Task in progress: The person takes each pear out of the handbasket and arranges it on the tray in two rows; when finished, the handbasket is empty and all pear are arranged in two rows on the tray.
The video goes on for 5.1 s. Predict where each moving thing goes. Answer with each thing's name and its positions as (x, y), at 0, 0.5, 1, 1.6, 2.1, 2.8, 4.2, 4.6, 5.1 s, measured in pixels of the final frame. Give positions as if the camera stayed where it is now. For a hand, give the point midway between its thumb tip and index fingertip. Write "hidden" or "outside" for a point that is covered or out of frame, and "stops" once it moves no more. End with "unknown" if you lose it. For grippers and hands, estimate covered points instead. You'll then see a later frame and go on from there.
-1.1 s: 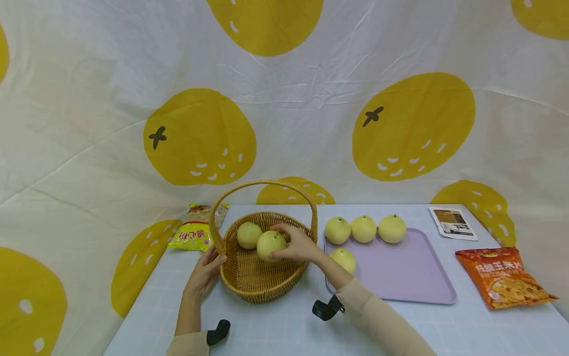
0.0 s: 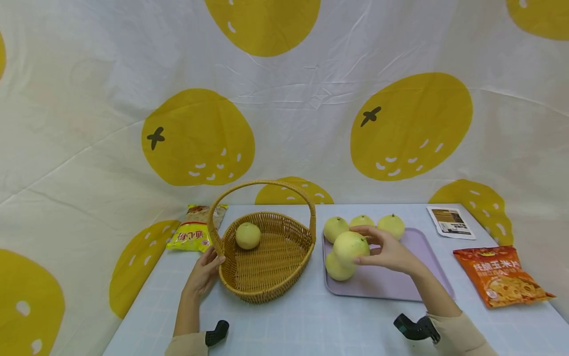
pale yellow pear: (351, 250) (375, 256) (377, 269) stops
right hand: (353, 246) (378, 254) (379, 266) (374, 266) (372, 264) (372, 263) (362, 247) (328, 248) (283, 243)

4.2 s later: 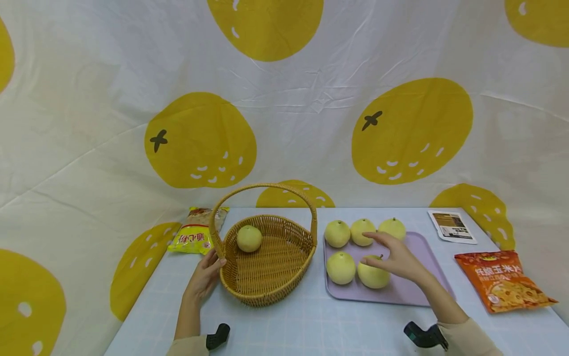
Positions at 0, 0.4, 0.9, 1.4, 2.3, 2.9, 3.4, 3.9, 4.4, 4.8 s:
pale yellow pear: (249, 238) (249, 238) (249, 238) (249, 238) (249, 238) (244, 245) (245, 251) (252, 255) (260, 256) (281, 256)
right hand: (364, 250) (329, 251) (285, 246) (263, 237) (248, 239) (244, 245) (242, 249) (247, 253) (257, 254) (281, 255)

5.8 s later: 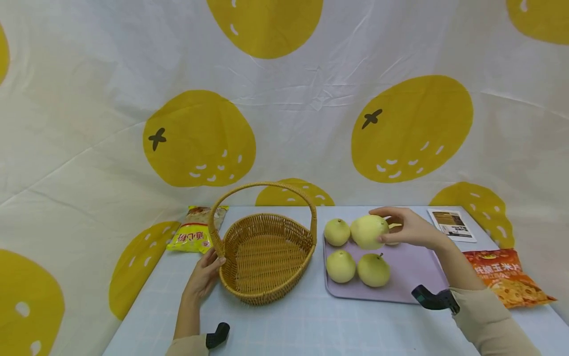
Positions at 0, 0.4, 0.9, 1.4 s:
pale yellow pear: (369, 232) (402, 234) (410, 263) (408, 279)
right hand: (375, 229) (408, 232) (415, 259) (412, 275)

